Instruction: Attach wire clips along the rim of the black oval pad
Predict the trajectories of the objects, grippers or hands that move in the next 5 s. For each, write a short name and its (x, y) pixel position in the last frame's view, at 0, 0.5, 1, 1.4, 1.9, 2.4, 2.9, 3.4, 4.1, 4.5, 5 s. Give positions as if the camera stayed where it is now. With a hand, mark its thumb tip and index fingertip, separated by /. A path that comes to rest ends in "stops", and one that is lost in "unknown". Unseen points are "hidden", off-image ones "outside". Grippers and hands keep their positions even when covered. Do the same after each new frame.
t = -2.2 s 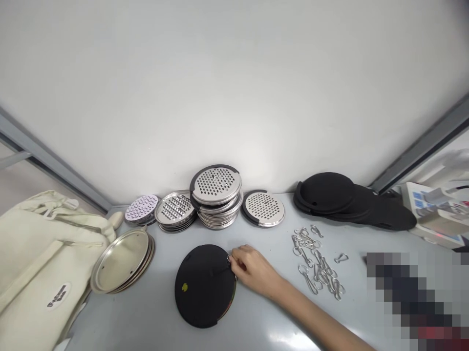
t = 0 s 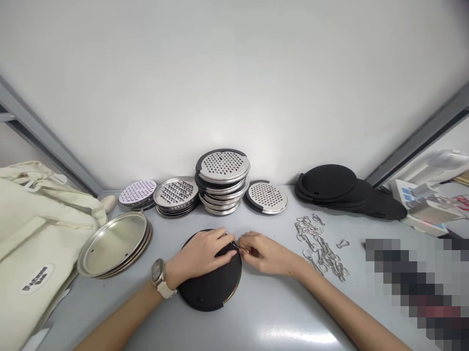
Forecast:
right hand: (246, 251)/(252, 258) (245, 250)/(252, 258) (244, 250)/(254, 259) (240, 245)/(242, 256) (239, 245)/(240, 251) (240, 245)/(240, 249) (240, 246)/(242, 252) (239, 245)/(247, 257) (241, 250)/(245, 259) stops

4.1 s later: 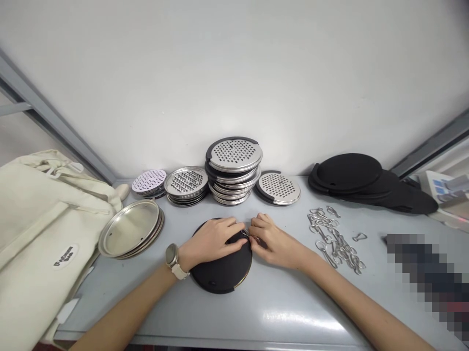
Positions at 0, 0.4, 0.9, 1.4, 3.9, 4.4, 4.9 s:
silver wire clip: (246, 233) (246, 234) (244, 232) (242, 232) (245, 253) (245, 253) (246, 248)
right hand: (251, 239)/(256, 247) (252, 239)/(255, 246) (252, 239)/(256, 247) (248, 236)/(249, 245) (247, 261)/(254, 276) (248, 260)/(253, 274) (250, 254)/(254, 265)

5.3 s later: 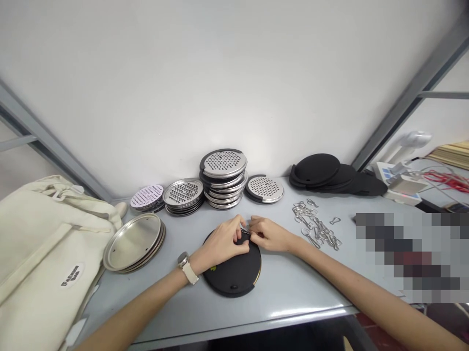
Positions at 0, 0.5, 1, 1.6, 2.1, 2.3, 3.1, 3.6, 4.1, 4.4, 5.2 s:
left hand: (245, 244)/(246, 231) (247, 241)/(255, 233) (247, 241)/(252, 235) (249, 242)/(252, 238) (248, 243)/(255, 230) (247, 243)/(255, 231) (246, 235)/(250, 235) (243, 234)/(248, 236) (251, 243)/(246, 238) (250, 242)/(244, 238) (248, 242)/(251, 238)

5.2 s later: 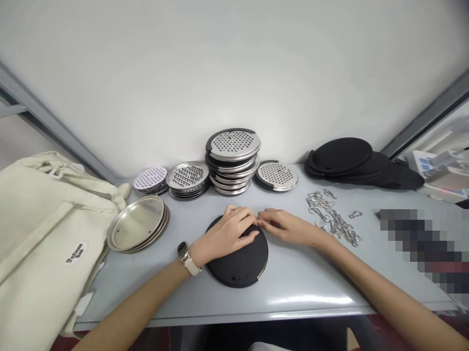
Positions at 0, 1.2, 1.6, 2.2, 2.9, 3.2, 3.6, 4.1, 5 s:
right hand: (259, 222)/(269, 232) (259, 225)/(270, 236) (259, 225)/(266, 232) (259, 226)/(268, 235) (262, 227)/(268, 236) (266, 230)/(268, 238) stops

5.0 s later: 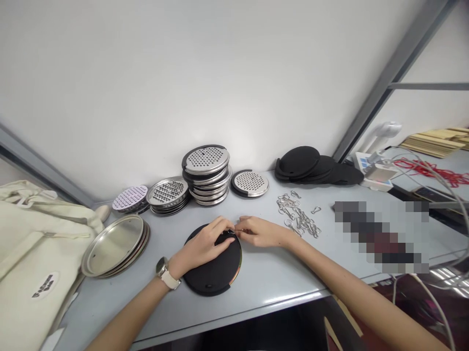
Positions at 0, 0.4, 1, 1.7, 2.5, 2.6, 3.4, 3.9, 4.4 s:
left hand: (232, 239)/(236, 233) (231, 238)/(236, 232) (231, 238)/(234, 224) (231, 236)/(228, 219) (229, 239)/(228, 230) (229, 239)/(229, 229) (227, 239)/(231, 234) stops
right hand: (240, 234)/(247, 242) (236, 233)/(239, 237) (231, 227)/(235, 232) (229, 229)/(229, 231) (235, 237)/(231, 232) (235, 237)/(232, 232) (233, 236)/(235, 233) (234, 236)/(233, 233) (233, 235)/(241, 237)

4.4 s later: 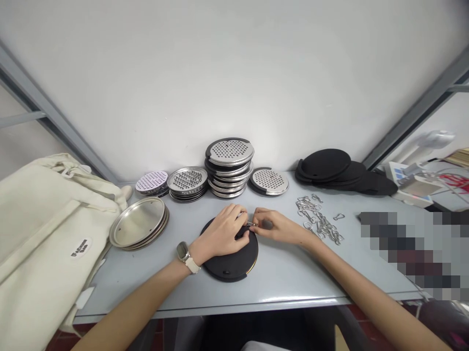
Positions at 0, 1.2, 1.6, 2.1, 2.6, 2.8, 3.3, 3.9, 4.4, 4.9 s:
right hand: (252, 228)/(259, 231) (258, 227)/(268, 234) (257, 228)/(267, 235) (254, 228)/(265, 236) stops

